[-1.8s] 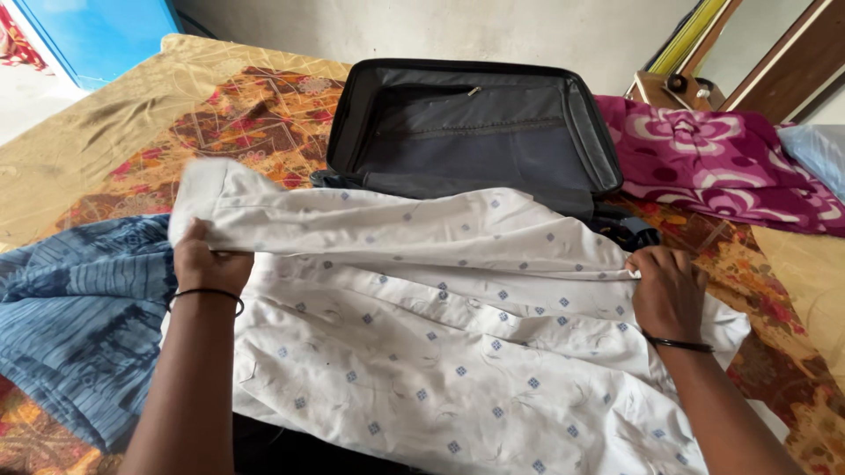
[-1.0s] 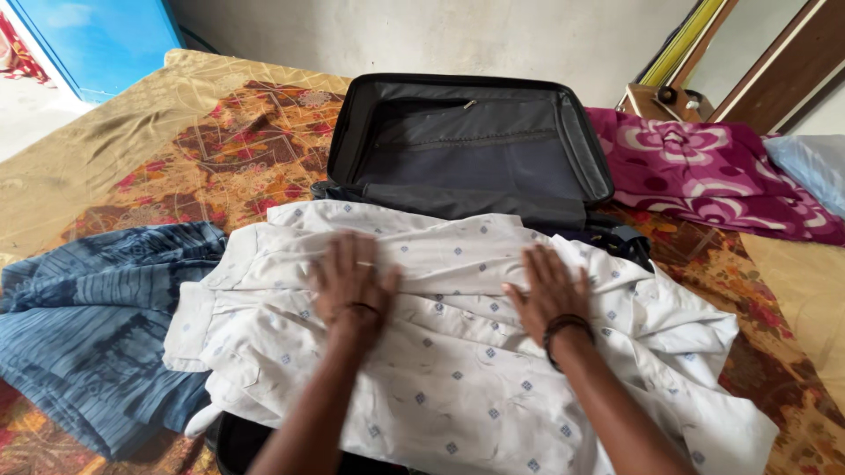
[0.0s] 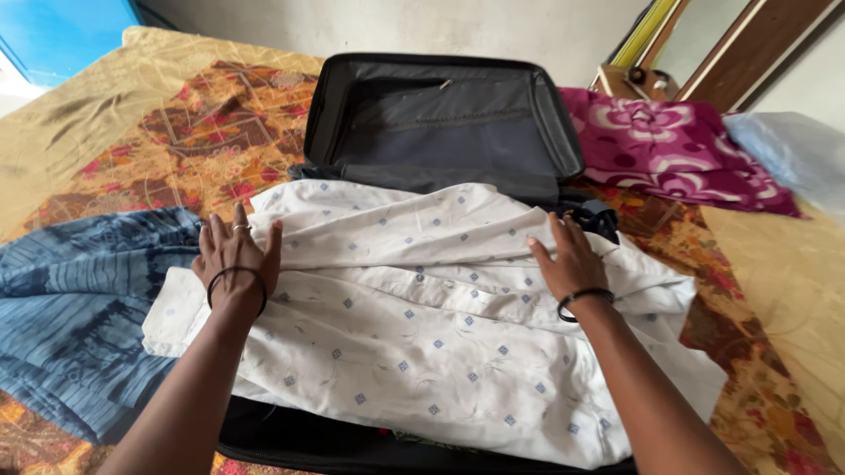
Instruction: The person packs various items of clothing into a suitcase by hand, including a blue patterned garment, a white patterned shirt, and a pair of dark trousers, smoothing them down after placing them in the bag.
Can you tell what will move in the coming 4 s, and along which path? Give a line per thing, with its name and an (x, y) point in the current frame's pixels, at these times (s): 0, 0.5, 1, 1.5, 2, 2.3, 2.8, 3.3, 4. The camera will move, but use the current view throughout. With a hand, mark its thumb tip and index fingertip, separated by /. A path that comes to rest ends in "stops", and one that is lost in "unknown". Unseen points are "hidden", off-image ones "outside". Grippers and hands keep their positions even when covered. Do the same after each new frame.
white patterned shirt: (436, 310) (425, 310) (425, 295) (428, 305) (430, 305) (429, 299) (429, 311) stops
left hand: (279, 228)/(237, 206) (203, 326)/(156, 338) (194, 321)/(203, 345) (218, 369)/(211, 324) (186, 355)/(203, 320) (170, 270)/(144, 263) (196, 327)/(190, 356) (157, 344)/(150, 318) (146, 359)/(159, 337)
right hand: (530, 246)/(554, 220) (609, 336)/(632, 299) (607, 404)/(596, 378) (614, 453)/(595, 422) (634, 411)/(621, 397) (680, 329)/(665, 321) (652, 425)/(625, 394) (664, 359)/(654, 357) (667, 378)/(658, 355)

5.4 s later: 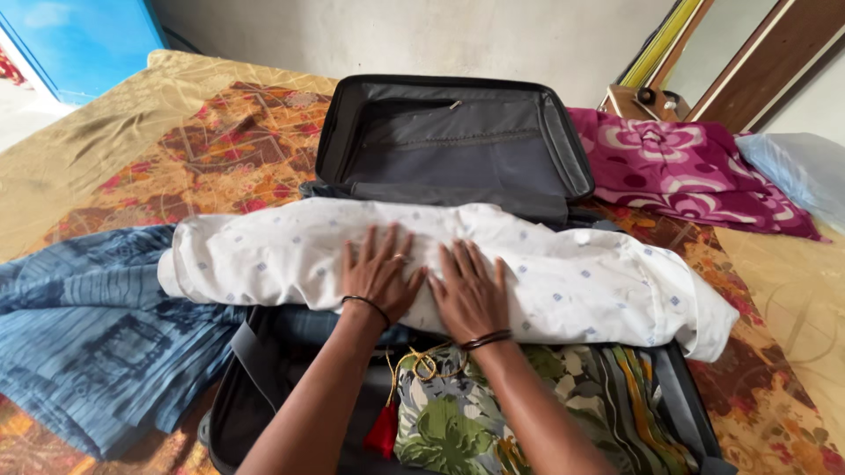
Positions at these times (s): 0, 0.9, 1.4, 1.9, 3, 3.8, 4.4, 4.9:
white patterned shirt: (442, 268) (442, 271) (451, 269) (448, 268) (434, 267) (445, 283) (449, 292) (446, 284)
left hand: (423, 265)/(412, 225) (291, 233)/(256, 230) (408, 241)/(383, 210) (381, 232)/(353, 205) (222, 243)/(244, 253) (188, 278)/(151, 302) (406, 280)/(382, 245) (320, 252)/(281, 228)
right hand: (436, 272)/(445, 238) (584, 289)/(597, 256) (508, 258)/(525, 229) (497, 264)/(511, 230) (642, 301)/(637, 326) (679, 333)/(688, 355) (469, 309)/(484, 268) (569, 304)/(586, 268)

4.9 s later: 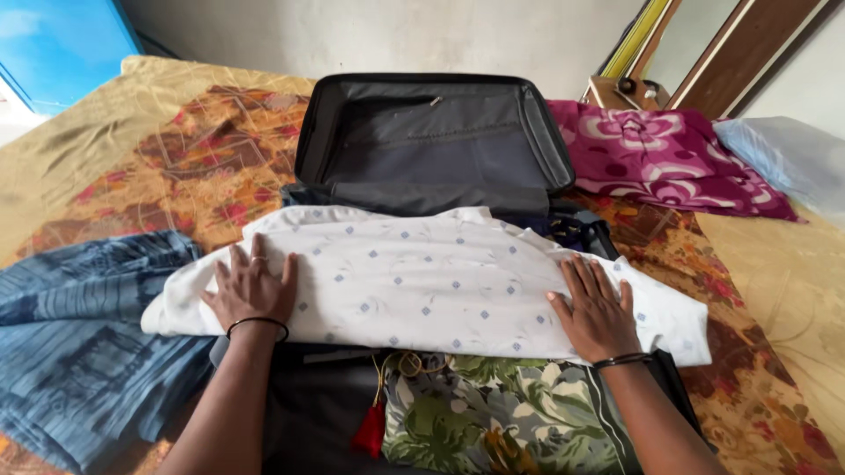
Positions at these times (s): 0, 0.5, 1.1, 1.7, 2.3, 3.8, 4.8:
white patterned shirt: (425, 281) (425, 277) (423, 283) (424, 273) (477, 281) (464, 277) (470, 278)
left hand: (295, 254)/(253, 231) (293, 256)/(251, 231) (250, 251)/(209, 250) (223, 218)/(206, 214) (441, 345)/(428, 275) (382, 252)/(367, 222) (411, 261)/(410, 233)
right hand: (550, 296)/(565, 259) (574, 292)/(580, 265) (659, 311)/(669, 330) (665, 308)/(680, 314) (659, 303)/(732, 287) (462, 319)/(472, 279) (600, 288)/(615, 282)

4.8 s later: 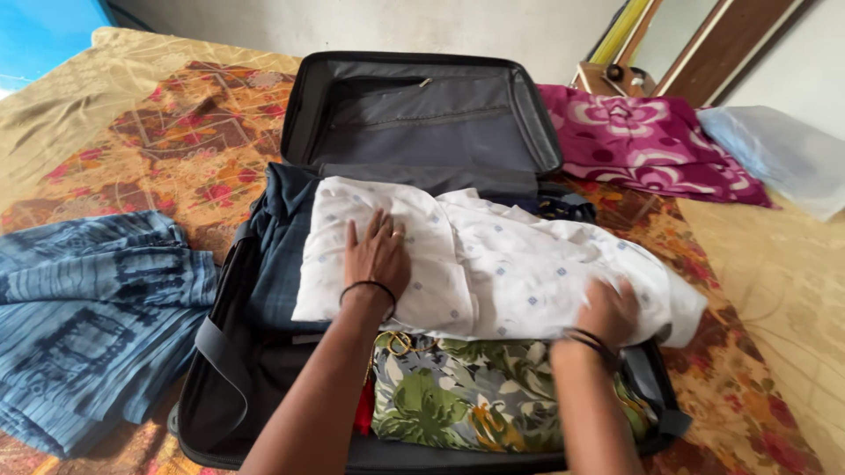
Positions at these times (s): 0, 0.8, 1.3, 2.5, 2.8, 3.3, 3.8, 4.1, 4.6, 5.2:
white patterned shirt: (462, 267) (462, 268) (416, 258) (389, 260) (388, 262) (390, 261) (391, 256) (394, 262) (397, 260) (337, 359)
left hand: (404, 249)/(402, 221) (442, 280)/(431, 243) (370, 225)/(381, 229) (395, 260)/(384, 228) (392, 259)/(384, 228) (373, 232)/(354, 203) (285, 224)/(281, 248) (326, 248)/(289, 262) (333, 251)/(294, 272) (246, 361)/(244, 365)
right hand: (588, 274)/(603, 269) (644, 274)/(645, 281) (383, 307)/(388, 275) (408, 267)/(415, 236) (405, 268)/(415, 237) (392, 248)/(403, 217) (479, 258)/(515, 243) (456, 277)/(503, 266) (452, 274)/(494, 273) (420, 372)/(429, 350)

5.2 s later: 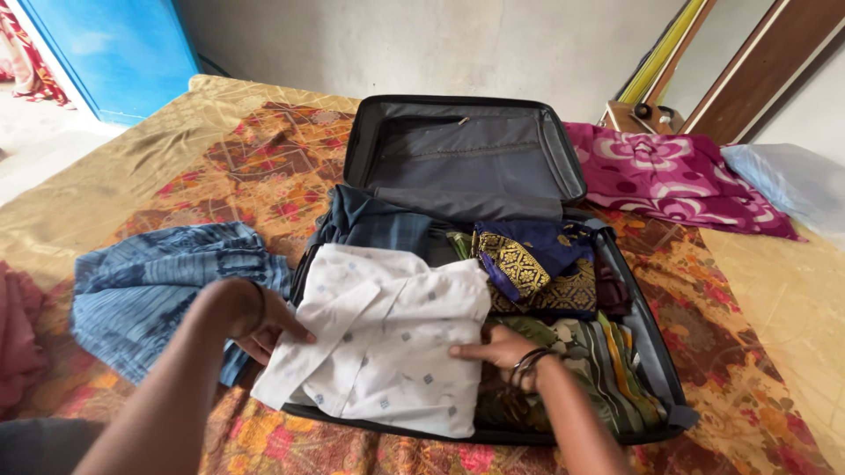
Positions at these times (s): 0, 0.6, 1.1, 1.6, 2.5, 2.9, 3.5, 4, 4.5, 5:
white patterned shirt: (385, 338) (405, 282) (390, 213) (379, 223) (387, 215) (388, 216) (388, 221) (391, 225) (390, 227) (389, 244)
left hand: (314, 333)/(308, 340) (345, 292)/(344, 301) (346, 215)/(337, 234) (339, 220)/(317, 231) (404, 234)/(384, 212) (403, 215)/(373, 196) (399, 219)/(371, 208) (398, 222)/(375, 188) (404, 241)/(393, 219) (404, 253)/(390, 222)
right hand: (455, 348)/(461, 338) (475, 298)/(482, 295) (452, 216)/(462, 223) (443, 239)/(456, 237) (409, 233)/(426, 215) (409, 236)/(426, 218) (408, 235)/(428, 220) (400, 251)/(414, 227) (404, 255)/(417, 229) (413, 281)/(426, 252)

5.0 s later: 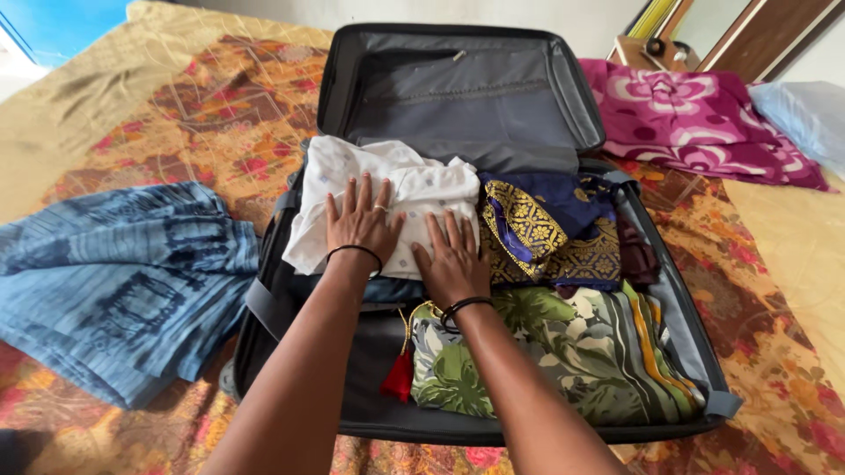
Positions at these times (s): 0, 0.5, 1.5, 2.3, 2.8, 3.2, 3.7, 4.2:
white patterned shirt: (387, 208) (360, 225) (289, 249) stops
dark grey-blue trousers: (16, 455) (16, 455) (16, 455) (16, 455) outside (58, 166) (305, 134) (420, 299)
left hand: (402, 209)/(385, 171) (370, 263)/(357, 208) outside outside outside outside (195, 146)/(245, 166) (319, 297)/(325, 319)
right hand: (415, 243)/(429, 207) (414, 272)/(427, 228) (213, 384)/(219, 342) (217, 381)/(224, 345) (209, 383)/(216, 345) (148, 278)/(200, 219) (413, 51)/(403, 1) (545, 307)/(530, 286)

